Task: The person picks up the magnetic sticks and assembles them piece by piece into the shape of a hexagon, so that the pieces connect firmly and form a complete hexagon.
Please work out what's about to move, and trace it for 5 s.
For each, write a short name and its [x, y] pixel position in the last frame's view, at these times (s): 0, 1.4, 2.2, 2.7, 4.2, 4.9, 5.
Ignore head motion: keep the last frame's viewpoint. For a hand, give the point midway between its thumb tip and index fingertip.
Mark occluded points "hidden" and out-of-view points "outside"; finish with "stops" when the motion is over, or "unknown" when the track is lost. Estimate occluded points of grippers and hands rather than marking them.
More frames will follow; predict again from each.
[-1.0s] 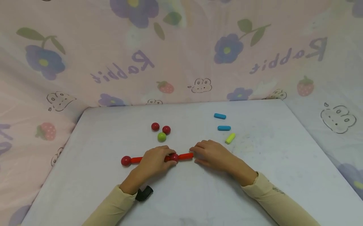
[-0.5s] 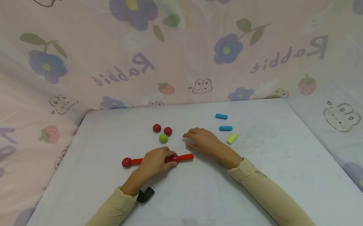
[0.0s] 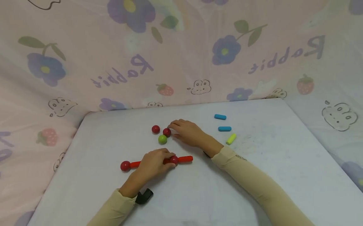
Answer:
chain of red magnetic sticks and balls: [172, 160] [172, 161] [172, 160] [171, 160] [170, 160] [163, 161] [163, 161]
red magnetic ball: [167, 132] [169, 136] [172, 136] [183, 142] [198, 159] stops
green magnetic ball: [162, 139] [162, 139] [162, 139] [162, 139] [162, 139] [130, 150] [131, 150]
left hand: [176, 162] [176, 163] [176, 163] [175, 162] [177, 162] [130, 145] [131, 145]
right hand: [172, 133] [169, 138] [172, 138] [184, 144] [199, 161] stops

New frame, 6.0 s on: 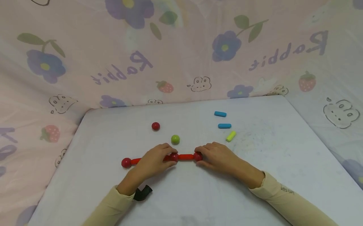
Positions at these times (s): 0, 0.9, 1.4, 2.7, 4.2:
chain of red magnetic sticks and balls: [171, 157] [168, 156] [168, 156] [164, 153] [166, 155]
red magnetic ball: [197, 157] [186, 155] stops
blue magnetic stick: [225, 126] [225, 126] [225, 126] [219, 128] [200, 152]
left hand: [177, 160] [174, 159] stops
right hand: [198, 160] [224, 142] [226, 137] [221, 129] [202, 155]

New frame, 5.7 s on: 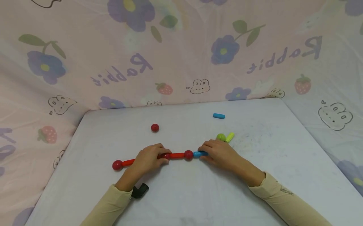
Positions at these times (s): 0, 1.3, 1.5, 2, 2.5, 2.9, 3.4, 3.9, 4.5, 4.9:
chain of red magnetic sticks and balls: [166, 156] [155, 157] stops
red magnetic ball: [155, 128] [155, 128] [155, 128] [155, 129] [160, 131] [169, 134] [181, 138] [191, 141] [196, 144] [197, 147]
blue magnetic stick: [200, 154] [190, 153] stops
left hand: [170, 159] [160, 160] stops
right hand: [202, 156] [157, 127] [154, 125] [154, 130] [160, 132] [169, 136] [180, 140] [191, 143] [197, 147] [198, 149]

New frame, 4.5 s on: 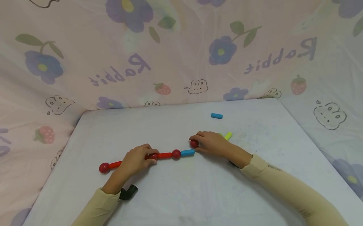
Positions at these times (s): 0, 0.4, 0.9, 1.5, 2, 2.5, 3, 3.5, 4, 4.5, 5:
chain of red magnetic sticks and balls: [154, 156] [154, 156] [154, 155] [155, 155] [154, 156] [140, 158] [144, 158] [141, 158] [134, 159] stops
red magnetic ball: [176, 154] [176, 154] [176, 154] [176, 154] [176, 154] [177, 155] [177, 156] [176, 155] [170, 155] stops
red magnetic ball: [194, 144] [196, 146] [199, 152] [200, 153] [200, 153] [200, 154] [200, 155] [199, 154] [191, 153] stops
left hand: [158, 159] [159, 159] [158, 158] [159, 158] [158, 159] [177, 157] [182, 158] [180, 157] [173, 158] stops
right hand: [195, 146] [196, 149] [200, 155] [201, 156] [201, 157] [201, 157] [201, 158] [202, 156] [228, 137] [230, 140] [232, 136]

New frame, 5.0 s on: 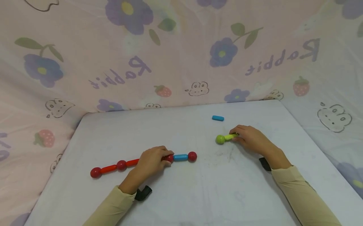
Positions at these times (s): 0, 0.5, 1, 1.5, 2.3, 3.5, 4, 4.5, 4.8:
green magnetic ball: [220, 139] [220, 139] [224, 152] [224, 152] [220, 155] hidden hidden hidden hidden
yellow-green magnetic stick: [230, 137] [230, 138] [229, 136] [215, 152] [213, 145] [209, 150] [213, 149] [213, 153] [212, 154]
right hand: [234, 139] [232, 139] [233, 136] [216, 154] [215, 145] [211, 152] [217, 150] [216, 155] [214, 156]

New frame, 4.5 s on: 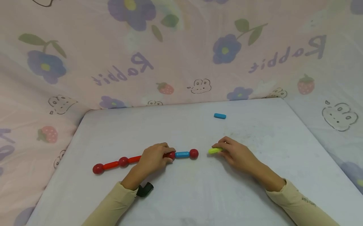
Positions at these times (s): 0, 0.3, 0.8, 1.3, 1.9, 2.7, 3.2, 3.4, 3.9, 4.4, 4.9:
chain of red magnetic sticks and balls: [136, 159] [136, 159] [136, 160] [136, 160] [135, 160] [146, 157] stops
yellow-green magnetic stick: [215, 151] [214, 152] [207, 150] [206, 153] [206, 153] stops
left hand: [176, 158] [176, 158] [176, 158] [176, 158] [176, 158] [183, 159] [196, 158] stops
right hand: [218, 153] [216, 154] [210, 153] [208, 155] [208, 156] [208, 157] [208, 157] [213, 148] [223, 123] [229, 125] [230, 126]

